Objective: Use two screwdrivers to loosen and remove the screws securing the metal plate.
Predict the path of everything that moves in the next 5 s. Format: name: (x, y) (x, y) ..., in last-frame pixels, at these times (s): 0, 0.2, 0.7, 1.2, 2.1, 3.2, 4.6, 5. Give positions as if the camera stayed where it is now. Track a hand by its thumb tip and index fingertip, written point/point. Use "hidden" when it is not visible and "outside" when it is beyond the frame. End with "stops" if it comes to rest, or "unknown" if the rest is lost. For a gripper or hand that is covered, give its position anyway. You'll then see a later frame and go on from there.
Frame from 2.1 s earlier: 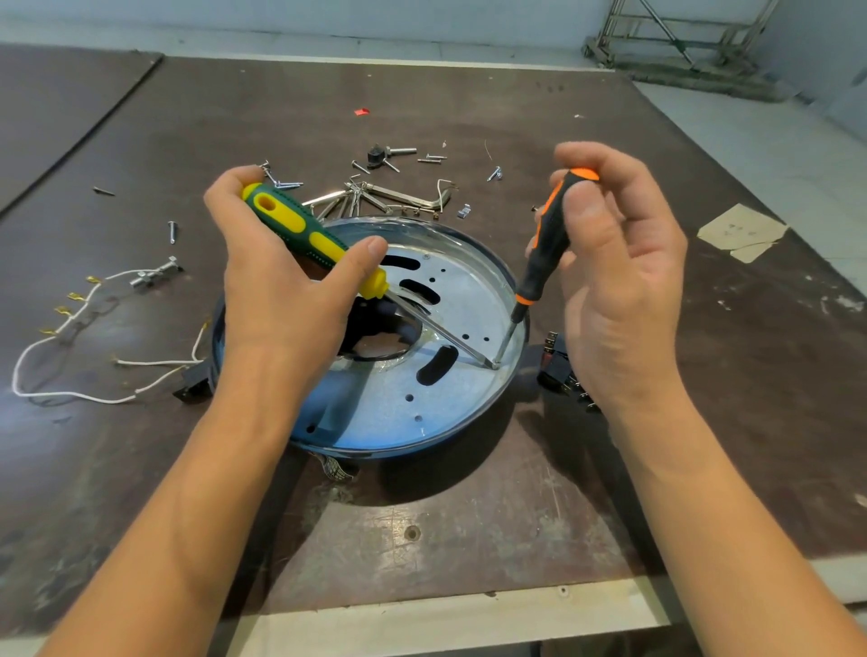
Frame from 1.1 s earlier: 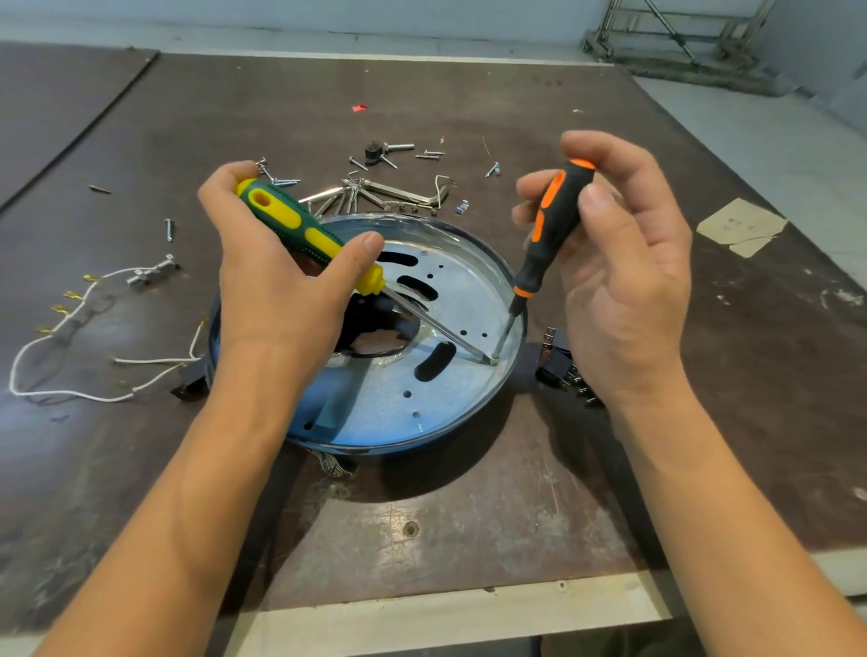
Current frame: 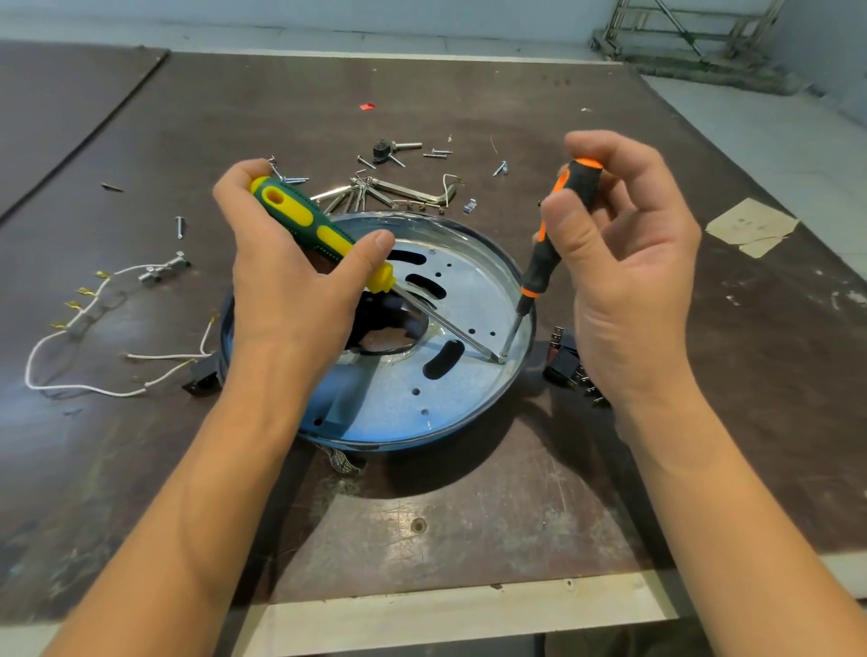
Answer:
right hand: (545, 193)/(560, 152) (574, 192)/(563, 146) (545, 195)/(558, 151) (587, 190)/(567, 143) (550, 195)/(559, 148) (548, 190)/(558, 153) (568, 181)/(565, 148) (554, 183)/(562, 143)

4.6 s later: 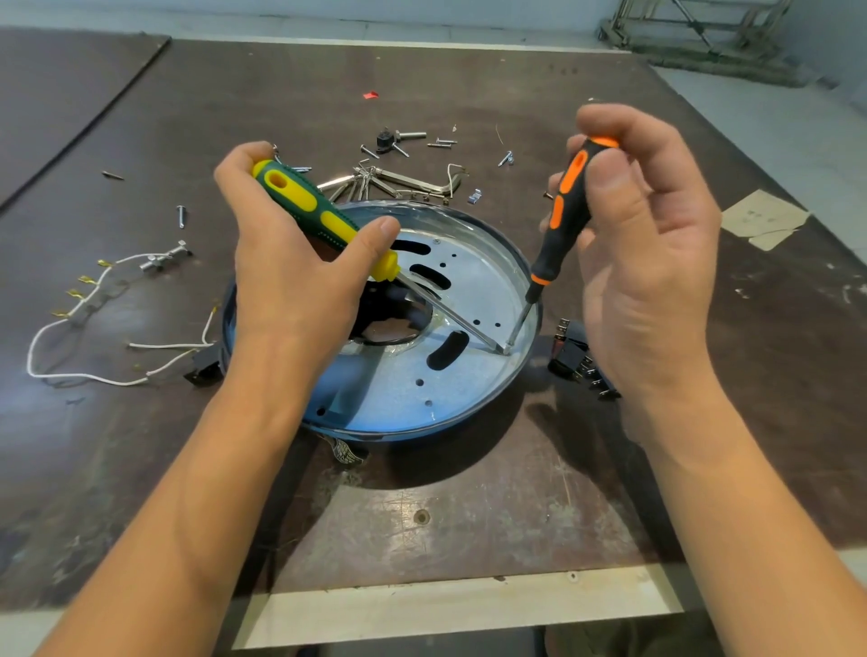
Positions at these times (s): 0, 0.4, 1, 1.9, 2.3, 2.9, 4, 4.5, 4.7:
black and orange screwdriver: (561, 233) (562, 232) (561, 230) (565, 236) (558, 228) (666, 181) (518, 325) (675, 283) (666, 279)
long silver screw: (507, 350) (508, 350) (508, 349) (509, 349) (510, 349) (509, 348) hidden (617, 329) (602, 333)
right hand: (579, 166)/(575, 132) (564, 168)/(572, 127) (587, 176)/(569, 131) (553, 176)/(574, 129) (563, 177)/(569, 124) (705, 110)/(712, 48) (499, 332)/(544, 324) (633, 308)/(647, 326) (611, 288)/(619, 303)

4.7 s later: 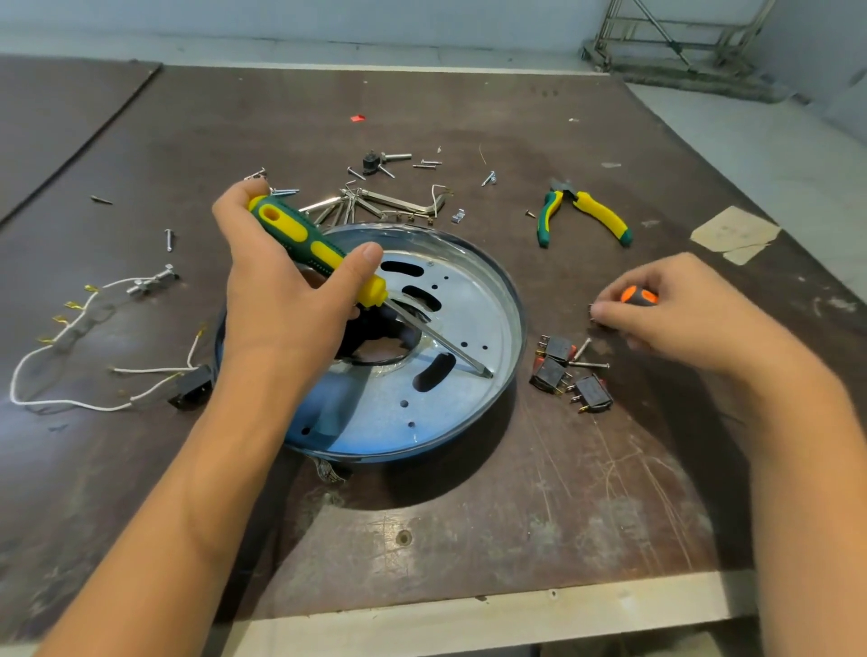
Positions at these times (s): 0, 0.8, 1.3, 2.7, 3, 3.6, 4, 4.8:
green and yellow screwdriver: (337, 263) (312, 250) (317, 246) (344, 249) stops
black and orange screwdriver: (639, 297) (535, 280) (548, 278) (538, 257) (535, 260) (542, 260) (517, 269) (543, 259)
round housing with metal plate: (370, 343) (380, 362) (384, 369) (370, 369) stops
left hand: (367, 245)/(275, 184) (357, 235)/(243, 162) (363, 236)/(243, 158) (395, 240)/(274, 163) (393, 239)/(267, 161) (387, 236)/(268, 166) (391, 239)/(274, 172) (387, 237)/(272, 175)
right hand: (588, 306)/(596, 321) (507, 293)/(509, 279) (511, 287)/(506, 274) (543, 187)/(549, 179) (542, 187)/(548, 184) (550, 189)/(558, 184) (527, 203)/(521, 191) (556, 196)/(555, 185)

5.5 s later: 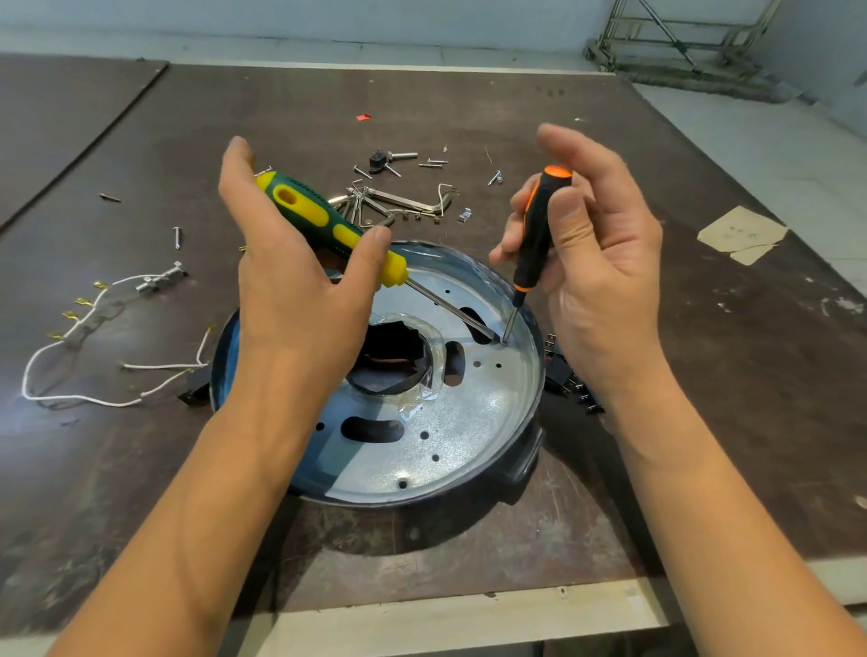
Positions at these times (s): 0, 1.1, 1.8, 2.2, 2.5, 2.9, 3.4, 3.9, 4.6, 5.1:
green and yellow screwdriver: (355, 241) (383, 241) (366, 223) (369, 224) (368, 226) stops
black and orange screwdriver: (532, 248) (540, 242) (543, 242) (541, 243) (542, 247) (548, 246) (554, 246) (550, 251) (554, 248) (544, 245)
left hand: (380, 225)/(249, 140) (402, 245)/(300, 146) (384, 229)/(266, 118) (388, 234)/(292, 132) (391, 236)/(296, 139) (390, 238)/(298, 143) (391, 237)/(297, 146) (392, 236)/(298, 144) (388, 234)/(293, 145) (385, 233)/(293, 149)
right hand: (548, 187)/(529, 148) (557, 202)/(554, 162) (569, 196)/(561, 159) (563, 198)/(554, 159) (550, 196)/(551, 162) (558, 193)/(557, 161) (588, 189)/(568, 165) (554, 191)/(558, 162) (558, 190)/(560, 167) (568, 199)/(559, 155)

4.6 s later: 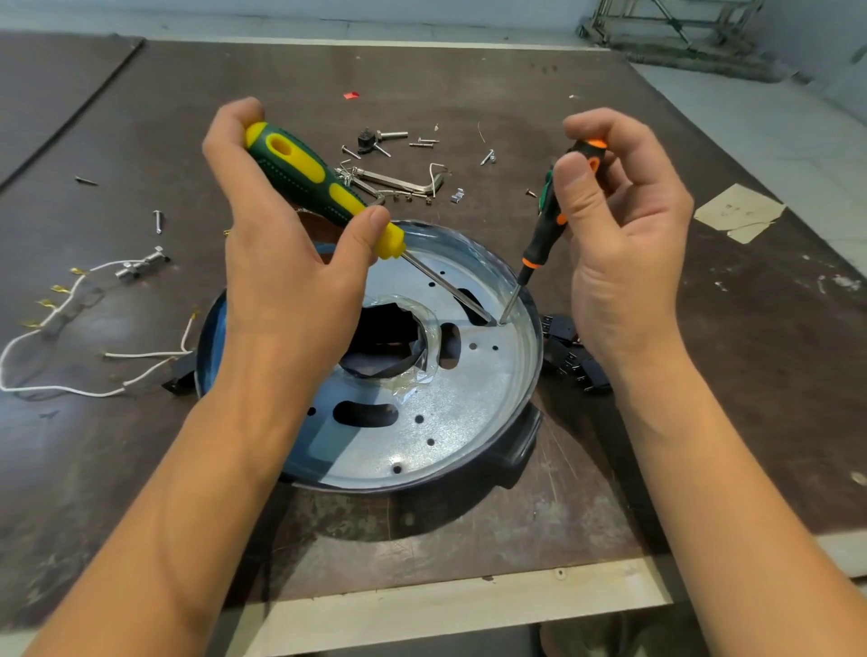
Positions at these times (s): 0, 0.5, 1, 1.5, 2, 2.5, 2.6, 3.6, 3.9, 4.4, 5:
left hand: (377, 209)/(271, 114) (374, 209)/(273, 118) (373, 211)/(274, 121) (377, 209)/(275, 120) (372, 213)/(278, 123) stops
right hand: (555, 161)/(557, 137) (565, 171)/(555, 123) (588, 158)/(565, 132) (551, 164)/(558, 134) (571, 168)/(561, 124) (602, 160)/(576, 133) (583, 155)/(574, 135) (593, 166)/(578, 124) (579, 165)/(573, 126) (597, 165)/(577, 130) (584, 159)/(572, 130)

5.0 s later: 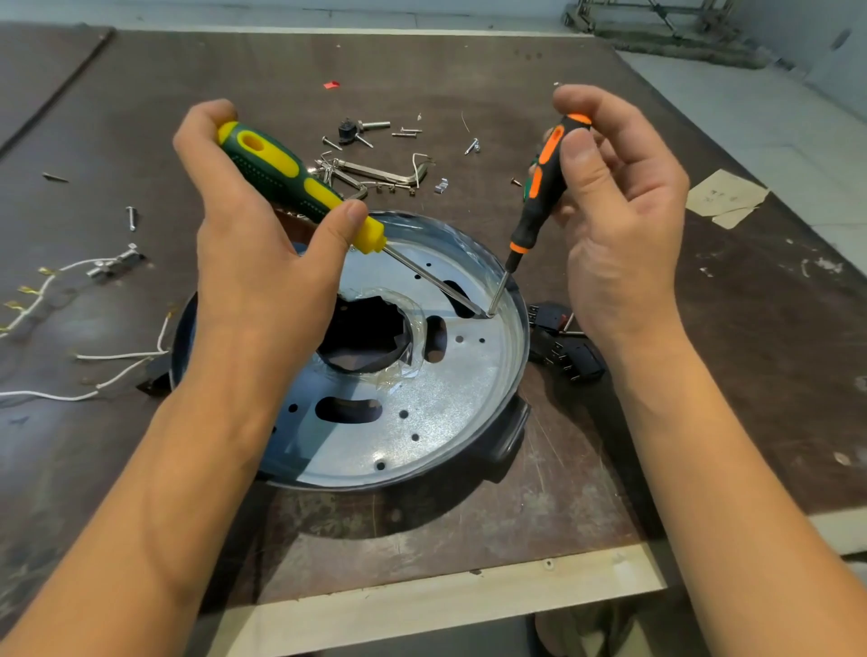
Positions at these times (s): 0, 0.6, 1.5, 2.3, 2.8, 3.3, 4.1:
right hand: (564, 143)/(552, 113) (576, 149)/(568, 117) (554, 144)/(563, 117) (540, 144)/(549, 113) (550, 150)/(549, 115) (576, 151)/(564, 118) (560, 142)/(561, 112)

